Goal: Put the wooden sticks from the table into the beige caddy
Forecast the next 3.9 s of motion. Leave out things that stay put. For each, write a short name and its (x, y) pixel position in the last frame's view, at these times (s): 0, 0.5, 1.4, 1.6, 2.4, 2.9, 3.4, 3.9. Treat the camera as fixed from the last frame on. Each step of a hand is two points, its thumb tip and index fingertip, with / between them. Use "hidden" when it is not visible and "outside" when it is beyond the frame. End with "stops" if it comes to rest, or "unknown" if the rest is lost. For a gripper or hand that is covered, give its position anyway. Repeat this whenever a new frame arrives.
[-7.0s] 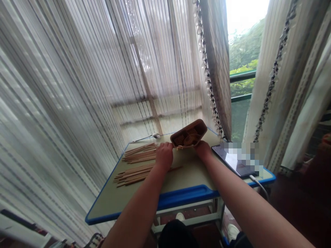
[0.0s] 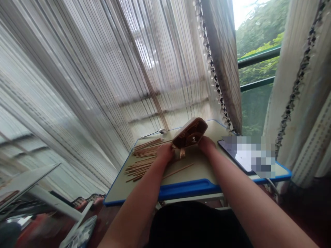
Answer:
beige caddy: (190, 135) (190, 134) (182, 139) (184, 136) (182, 133) stops
bunch of wooden sticks: (182, 152) (180, 146) (178, 127) (183, 125) (180, 124) stops
wooden stick: hidden hidden hidden hidden hidden (197, 141) (179, 110) (169, 108)
left hand: (172, 150)/(172, 150) (180, 146)/(175, 138) (182, 140)/(172, 130) (183, 139)/(174, 130) (189, 157)/(184, 157) (184, 155)/(178, 156) (184, 158)/(178, 157) (181, 154)/(177, 154)
right hand: (196, 138)/(195, 139) (195, 137)/(197, 139) (195, 135)/(198, 139) (198, 134)/(200, 139) (193, 137)/(194, 138) (201, 141)/(198, 142) (173, 107)/(172, 108) (163, 108)/(169, 110)

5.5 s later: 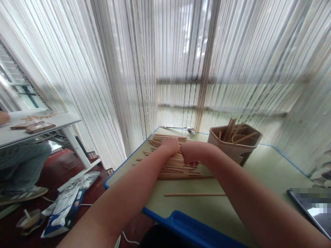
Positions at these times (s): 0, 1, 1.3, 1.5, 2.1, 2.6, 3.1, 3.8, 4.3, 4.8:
wooden stick: hidden (292, 100) (275, 103) (250, 116) hidden hidden hidden hidden hidden hidden
right hand: (190, 162)/(189, 164) outside/(329, 56) (320, 62)/(310, 69) (262, 93)/(259, 100) (217, 125)/(217, 123) (188, 158)/(190, 159) unknown

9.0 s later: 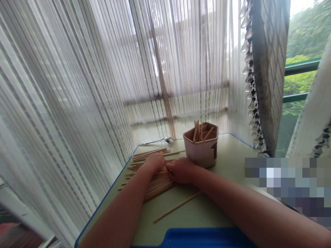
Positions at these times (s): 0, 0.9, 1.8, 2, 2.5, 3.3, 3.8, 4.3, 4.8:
wooden stick: hidden hidden hidden hidden hidden hidden hidden (164, 154) (168, 171)
right hand: (169, 172)/(170, 171) (170, 174)/(167, 169) (169, 174)/(166, 170) (170, 174)/(166, 170) (169, 173)/(167, 169) (169, 168)/(168, 167) (169, 161)/(174, 164) (171, 149)/(178, 149) (184, 145)/(190, 140)

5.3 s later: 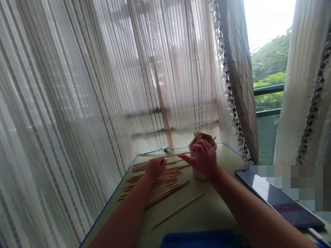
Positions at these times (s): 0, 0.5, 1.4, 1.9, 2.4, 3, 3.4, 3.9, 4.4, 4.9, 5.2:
wooden stick: (172, 156) (179, 150) (175, 154) (173, 151) (179, 147) (198, 165) (191, 164) (197, 168) (207, 166) (196, 170) (197, 166)
left hand: (166, 159)/(164, 165) (166, 164)/(167, 159) (163, 156)/(162, 159) (163, 156)/(161, 159) (163, 158)/(161, 160) (165, 159)/(162, 163) (165, 160)/(163, 164) (165, 160)/(163, 164) (167, 162)/(164, 167) stops
right hand: (181, 154)/(192, 152) (188, 146)/(194, 151) (182, 157)/(181, 156) (185, 148)/(181, 147) (195, 143)/(193, 140) (192, 142)/(193, 146) (190, 143)/(194, 153) (194, 145)/(191, 145) (194, 147)/(191, 147) (190, 149)/(189, 150) (187, 147)/(190, 151)

